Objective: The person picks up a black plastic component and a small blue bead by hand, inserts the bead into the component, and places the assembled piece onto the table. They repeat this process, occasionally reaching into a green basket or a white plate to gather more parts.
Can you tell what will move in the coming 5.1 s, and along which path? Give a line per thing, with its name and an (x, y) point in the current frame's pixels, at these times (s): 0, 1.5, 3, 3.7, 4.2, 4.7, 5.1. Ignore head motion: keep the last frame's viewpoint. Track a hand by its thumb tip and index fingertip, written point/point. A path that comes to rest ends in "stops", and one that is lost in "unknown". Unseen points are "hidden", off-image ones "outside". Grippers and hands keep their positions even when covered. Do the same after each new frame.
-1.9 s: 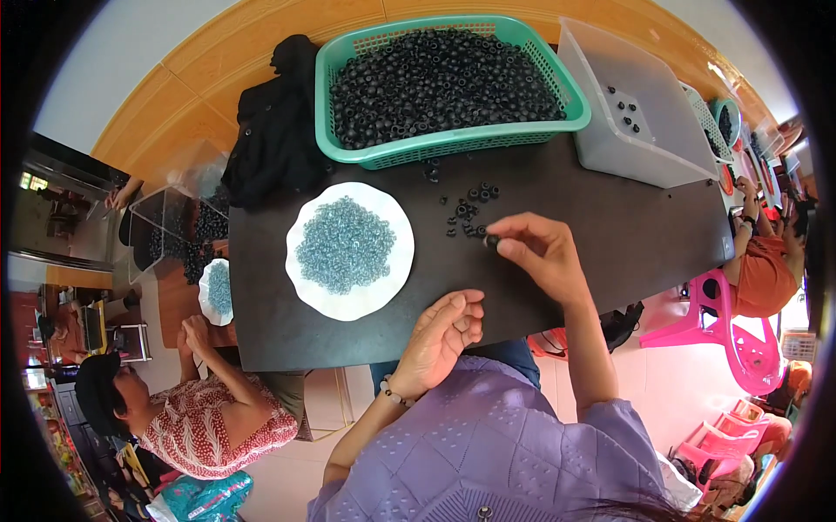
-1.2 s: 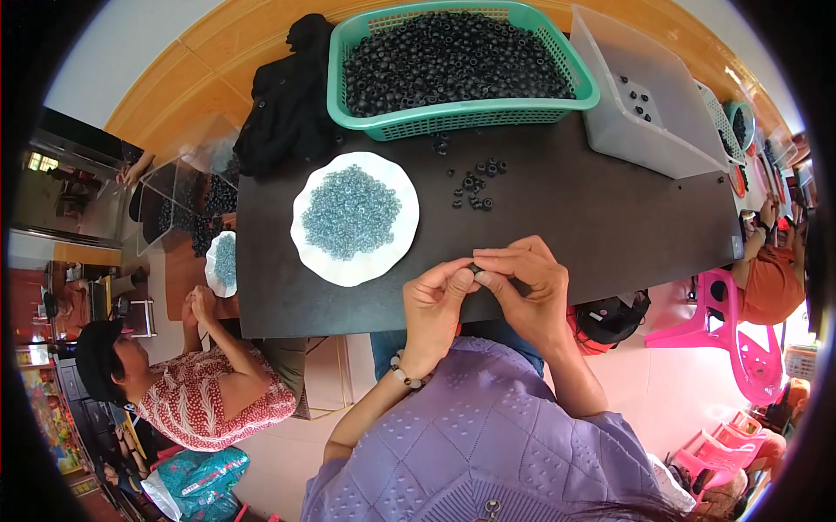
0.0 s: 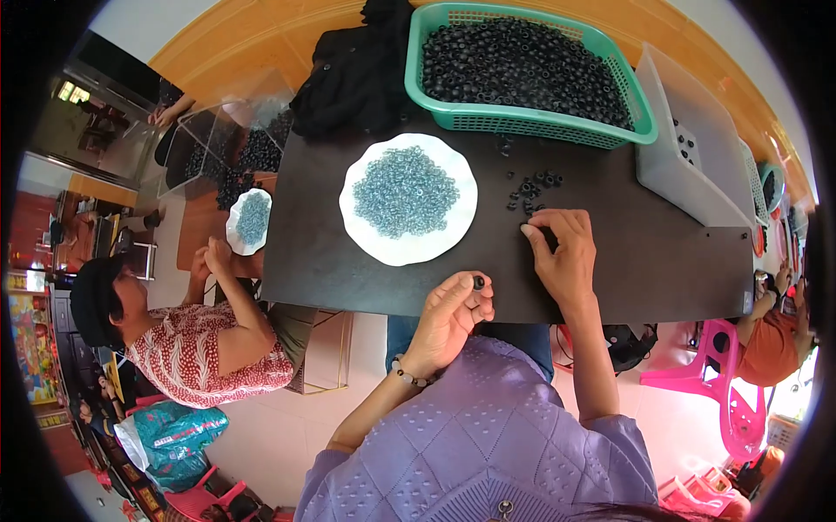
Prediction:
black plastic component: (478, 282) (478, 278) (469, 263) (484, 269) (486, 275) (493, 290) (498, 303)
small translucent blue bead: hidden (449, 205) hidden (492, 278) (500, 288) (499, 297) hidden
left hand: (466, 277)/(483, 285) (463, 272)/(483, 280) (466, 272)/(469, 256) (474, 277)/(484, 261) (473, 282)/(487, 271) (482, 293)/(502, 281) (486, 304)/(505, 295)
right hand: (535, 229)/(537, 221) (458, 211)/(457, 204) (492, 274)/(491, 271) (508, 287)/(507, 277) (519, 295)/(516, 288) (521, 302)/(518, 297) (513, 307)/(513, 294)

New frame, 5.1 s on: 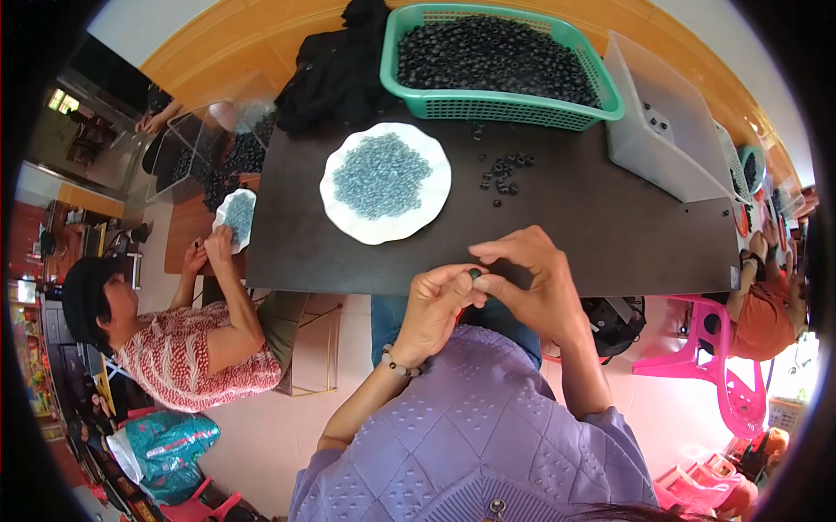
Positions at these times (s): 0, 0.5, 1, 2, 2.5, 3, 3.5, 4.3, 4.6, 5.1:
black plastic component: (474, 274) (492, 302) (480, 269) (494, 269) (495, 277) (495, 279) (497, 283) (505, 293) (501, 294) (508, 303)
small black plastic cap: (496, 202) (496, 202) (496, 202) (529, 258) (515, 279) (506, 281) (504, 283) hidden hidden hidden
left hand: (462, 276)/(482, 269) (475, 293)/(494, 296) (468, 266)/(485, 267) (478, 264)/(497, 268) (478, 272)/(496, 276) (479, 275)/(497, 278) (483, 278)/(497, 278) (490, 290)/(502, 294) (485, 290)/(499, 297) (498, 298)/(507, 304)
right hand: (489, 276)/(487, 262) (499, 308)/(494, 288) (514, 215)/(514, 199) (539, 254)/(531, 251) (516, 286)/(521, 274) (507, 288)/(514, 274) (507, 290)/(514, 275) (513, 302)/(488, 282) (508, 304)/(488, 282) (501, 310)/(491, 287)

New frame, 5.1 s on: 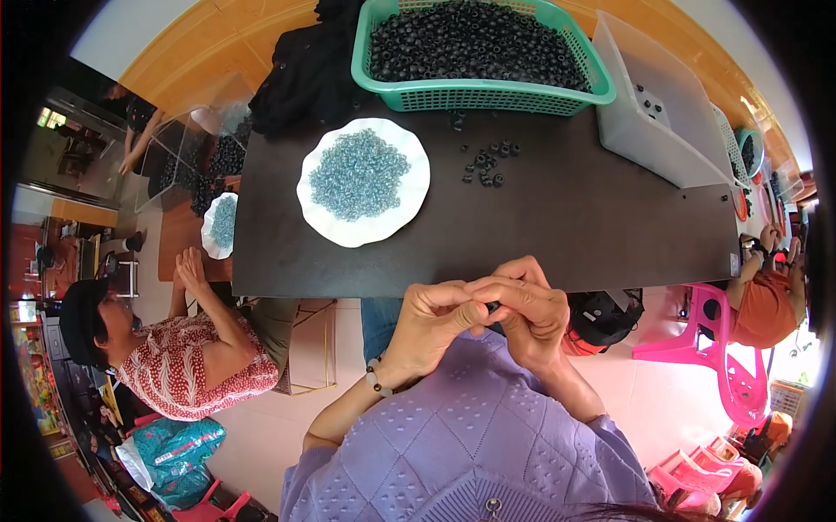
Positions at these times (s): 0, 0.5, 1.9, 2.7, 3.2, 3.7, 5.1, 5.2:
black plastic component: (492, 307) (489, 273) hidden hidden hidden hidden hidden hidden
left hand: (482, 301)/(493, 307) (470, 273)/(484, 277) outside (477, 492)/(507, 496) (445, 284)/(428, 255) (464, 272)/(427, 229) (488, 243)/(439, 203) (491, 241)/(444, 201)
right hand: (484, 316)/(475, 290) (489, 307)/(473, 251) (670, 112)/(676, 105) (666, 112)/(672, 107) (500, 194)/(494, 180) (503, 207)/(497, 190) (525, 206)/(521, 193) (525, 207)/(521, 193)

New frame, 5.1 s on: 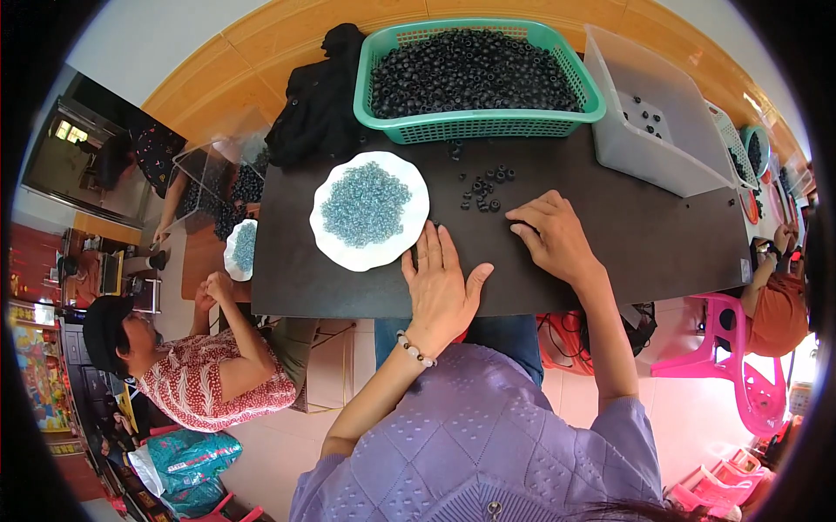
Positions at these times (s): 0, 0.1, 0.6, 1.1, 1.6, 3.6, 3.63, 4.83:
black plastic component: (494, 205) (494, 205) (494, 205) (494, 204) (474, 230) (454, 284) (454, 284) (447, 278)
left hand: (485, 266)/(439, 229) (489, 263)/(445, 227) (478, 276)/(463, 242) (443, 288)/(452, 276) (441, 276)/(454, 268) (445, 286)/(464, 285) (445, 286)/(464, 285) (453, 286)/(452, 272)
right hand: (521, 229)/(517, 216) (522, 229)/(518, 216) (521, 222)/(515, 211) (505, 213)/(504, 195) (488, 235)/(479, 218) (471, 284)/(465, 271) (471, 285)/(465, 273) (465, 280)/(463, 271)

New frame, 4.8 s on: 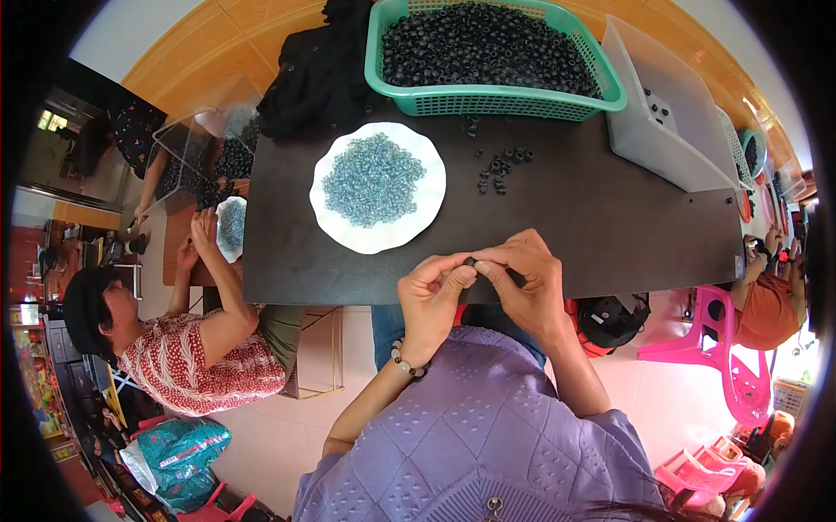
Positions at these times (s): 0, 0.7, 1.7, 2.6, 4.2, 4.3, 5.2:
black plastic component: (470, 262) (445, 264) (428, 266) (427, 267) (430, 254) (426, 253) (428, 242)
small translucent blue bead: hidden hidden hidden hidden (415, 179) (415, 179) (444, 230)
left hand: (470, 269)/(469, 254) (440, 269)/(452, 252) (421, 270)/(435, 264) (420, 271)/(434, 263) (425, 262)/(438, 251) (421, 260)/(433, 248) (411, 249)/(431, 234)
right hand: (485, 264)/(485, 254) (526, 204)/(524, 197) (443, 180)/(437, 176) (432, 182)/(431, 180) (428, 184)/(420, 178) (428, 185)/(421, 178) (446, 235)/(439, 224)

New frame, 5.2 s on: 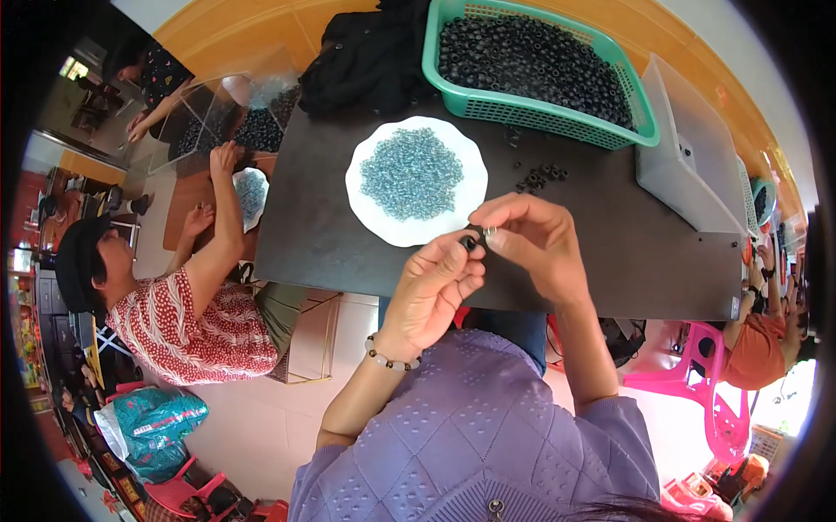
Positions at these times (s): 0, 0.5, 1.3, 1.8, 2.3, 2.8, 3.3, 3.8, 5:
black plastic component: (468, 243) (499, 268) (504, 277) (507, 282) (506, 289) (502, 280) (503, 277) (510, 279) (521, 298)
small black plastic cap: (550, 213) (550, 213) (550, 213) (550, 213) (550, 213) (551, 211) (563, 212) (555, 261) (534, 301)
small translucent blue bead: (490, 234) (510, 270) hidden hidden hidden hidden hidden hidden hidden
left hand: (451, 248)/(470, 235) (489, 268)/(503, 263) (492, 283)/(503, 269) (496, 286)/(510, 275) (497, 293)/(510, 282) (493, 280)/(505, 277) (491, 279)/(508, 276) (499, 279)/(515, 276) (506, 297)/(520, 289)
right hand: (490, 239)/(486, 227) (511, 275)/(506, 261) (514, 273)/(507, 265) (527, 283)/(517, 270) (519, 286)/(515, 274) (556, 217)/(561, 209) (571, 213)/(566, 210) (562, 261)/(556, 253) (542, 307)/(544, 294)

